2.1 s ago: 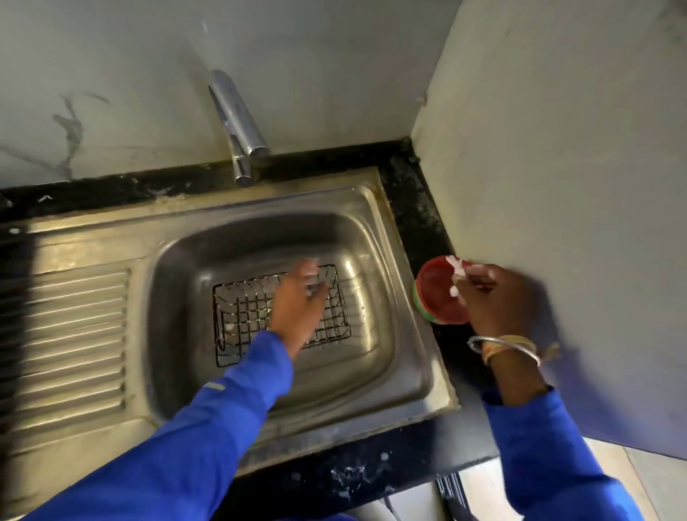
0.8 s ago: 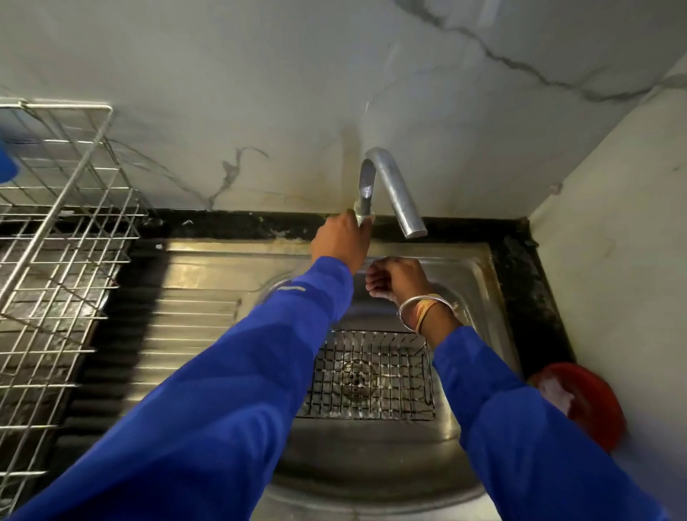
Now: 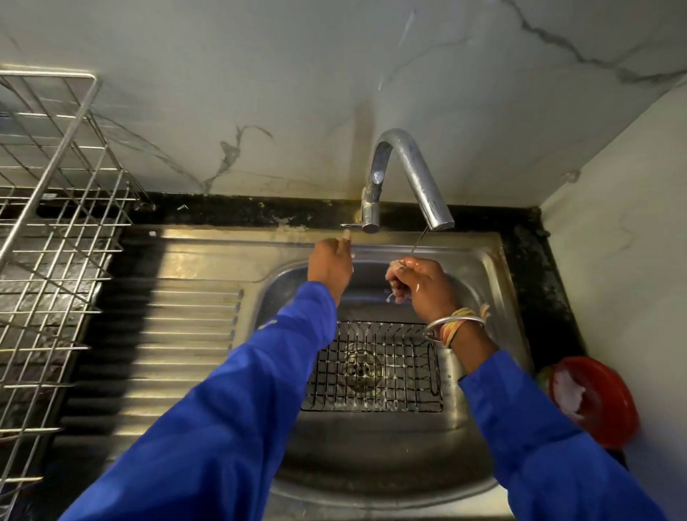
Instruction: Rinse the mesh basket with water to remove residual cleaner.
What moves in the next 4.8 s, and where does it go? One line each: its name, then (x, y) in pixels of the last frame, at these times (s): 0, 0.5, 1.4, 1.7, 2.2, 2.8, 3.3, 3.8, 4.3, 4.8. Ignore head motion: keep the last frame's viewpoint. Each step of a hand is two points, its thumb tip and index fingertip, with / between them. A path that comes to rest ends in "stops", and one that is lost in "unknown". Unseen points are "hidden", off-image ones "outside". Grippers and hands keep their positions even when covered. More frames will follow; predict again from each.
left hand: (348, 230)/(353, 255) (351, 264)/(356, 282) (348, 274)/(351, 292) (343, 275)/(346, 294) (343, 253)/(367, 276) (374, 233)/(413, 258) (386, 233)/(424, 253) (396, 247)/(426, 269) (407, 252)/(435, 280) (418, 242)/(435, 264)
right hand: (395, 267)/(386, 279) (388, 270)/(389, 267) (375, 227)/(402, 237) (395, 197)/(410, 223) (388, 276)/(373, 271) (402, 272)/(385, 266) (421, 270)/(400, 273) (445, 270)/(425, 263) (457, 273)/(448, 269) (457, 273)/(451, 262)

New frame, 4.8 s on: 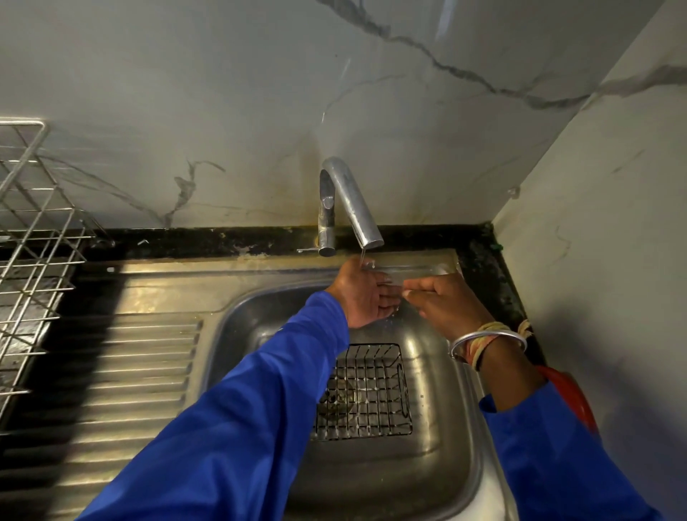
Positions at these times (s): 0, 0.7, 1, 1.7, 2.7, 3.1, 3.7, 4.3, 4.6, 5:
black wire mesh basket: (348, 391) (348, 391) (348, 391) (348, 391) (348, 391) (348, 391) (348, 391) (338, 378) (367, 349) (356, 324)
left hand: (372, 262)/(394, 283) (334, 293)/(358, 306) (339, 291)/(362, 303) (329, 261)/(353, 267) (369, 247)/(377, 244) (353, 228)/(370, 244) (341, 268)/(353, 279) (341, 300)/(345, 293) (328, 300)/(339, 277) (333, 287)/(331, 267)
right hand: (404, 290)/(401, 280) (388, 304)/(386, 296) (353, 287)/(345, 278) (366, 283)/(347, 277) (364, 240)/(345, 259) unknown

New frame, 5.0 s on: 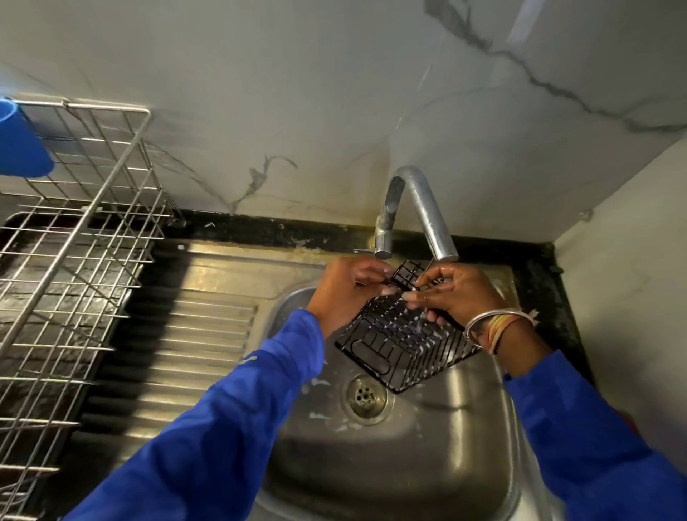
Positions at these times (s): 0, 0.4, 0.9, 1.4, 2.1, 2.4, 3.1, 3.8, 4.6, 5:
black wire mesh basket: (408, 331) (423, 337) (430, 339) (436, 345) (424, 337) (400, 347) (402, 330) (385, 307) (389, 291) (395, 301)
left hand: (390, 291)/(390, 272) (401, 297)/(404, 281) (407, 284)/(410, 267) (426, 296)/(437, 271) (411, 289)/(409, 284) (389, 290)/(389, 286) (391, 281)/(382, 284) (396, 281)/(375, 274) (393, 258)/(362, 256) (393, 280)/(370, 269)
right hand: (408, 301)/(419, 289) (427, 292)/(425, 286) (429, 283)/(424, 280) (437, 287)/(430, 285) (434, 284)/(435, 283) (412, 293)/(409, 290) (400, 279)/(401, 288) (419, 279)/(412, 271) (429, 284)/(423, 279) (405, 280)/(411, 273)

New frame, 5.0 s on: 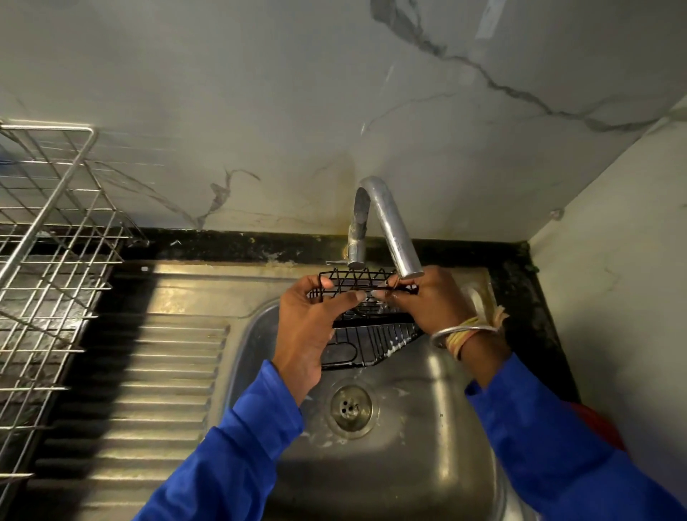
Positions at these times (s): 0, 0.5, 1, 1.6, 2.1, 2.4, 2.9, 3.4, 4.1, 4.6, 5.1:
black wire mesh basket: (365, 319) (356, 326) (367, 329) (372, 331) (374, 330) (400, 339) (392, 340) (356, 332) (372, 353) (365, 344) (352, 361)
left hand: (363, 296)/(339, 285) (346, 291)/(328, 297) (367, 306)/(372, 289) (375, 311)/(382, 307) (386, 317)/(393, 311) (406, 328)/(417, 329) (393, 328)/(399, 331) (349, 286)/(351, 284) (384, 327)/(383, 314) (365, 317)/(378, 307) (354, 319)/(352, 316)
right hand: (376, 295)/(383, 286) (375, 300)/(375, 307) (385, 307)/(370, 303) (379, 277)/(373, 292) (386, 282)/(375, 291) (390, 290)/(386, 304) (373, 288)/(350, 281) (401, 294)/(380, 299) (422, 297)/(410, 304) (382, 290)/(379, 296) (371, 286)/(370, 272)

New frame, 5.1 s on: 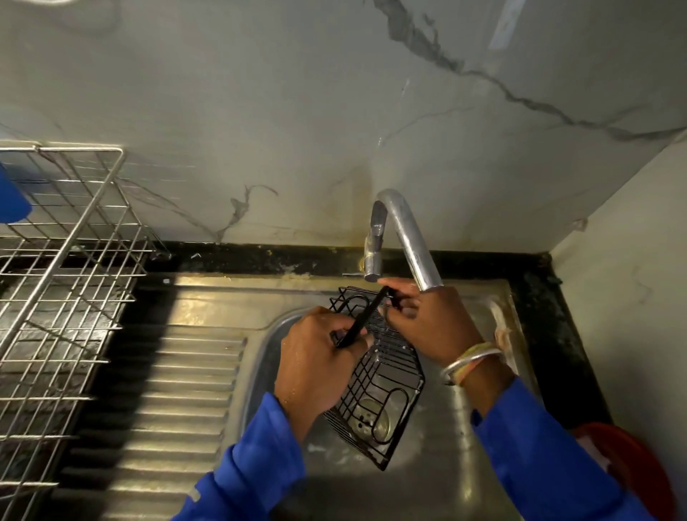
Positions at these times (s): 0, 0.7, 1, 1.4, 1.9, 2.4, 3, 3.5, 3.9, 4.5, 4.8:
black wire mesh basket: (370, 376) (381, 378) (379, 380) (377, 364) (351, 370) (369, 385) (363, 410) (355, 401) (346, 392) (348, 384) (353, 378)
left hand: (372, 333)/(369, 330) (372, 326)/(364, 329) (358, 336)/(352, 335) (337, 335)/(325, 332) (291, 359)/(255, 332) (373, 327)/(371, 296) (359, 341)/(351, 332) (342, 347)/(336, 337) (319, 322)/(318, 324) (319, 326)/(319, 328) (313, 327)/(317, 308)
right hand: (388, 300)/(387, 285) (400, 322)/(401, 333) (382, 311)/(382, 308) (388, 310)/(389, 298) (404, 312)/(399, 306) (399, 317)/(385, 307) (401, 301)/(397, 290) (400, 318)/(397, 315) (412, 329)/(411, 326) (406, 323)/(407, 330) (409, 315)/(404, 320)

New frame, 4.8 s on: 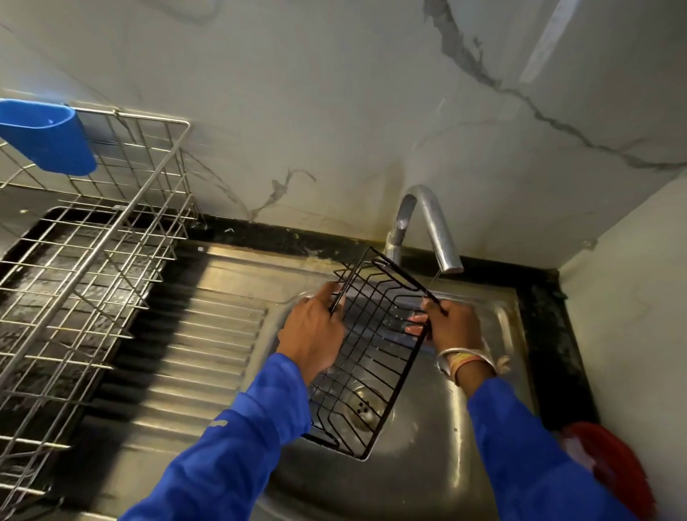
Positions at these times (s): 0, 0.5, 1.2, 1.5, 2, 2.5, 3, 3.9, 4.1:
black wire mesh basket: (365, 352) (364, 340) (372, 342) (370, 327) (368, 314) (369, 307) (388, 327) (380, 327) (388, 337)
left hand: (337, 299)/(340, 284) (326, 300)/(333, 285) (335, 313)/(347, 303) (330, 298)/(337, 289) (338, 303)/(338, 278) (344, 303)/(336, 273) (356, 328)/(351, 293) (342, 334)/(339, 304) (358, 342)/(352, 308)
right hand: (422, 303)/(417, 308) (413, 301)/(407, 296) (417, 292)/(414, 292) (394, 334)/(389, 327) (412, 300)/(407, 299) (405, 307)/(402, 308) (414, 274)/(420, 272) (399, 333)/(399, 327) (415, 262)/(414, 262)

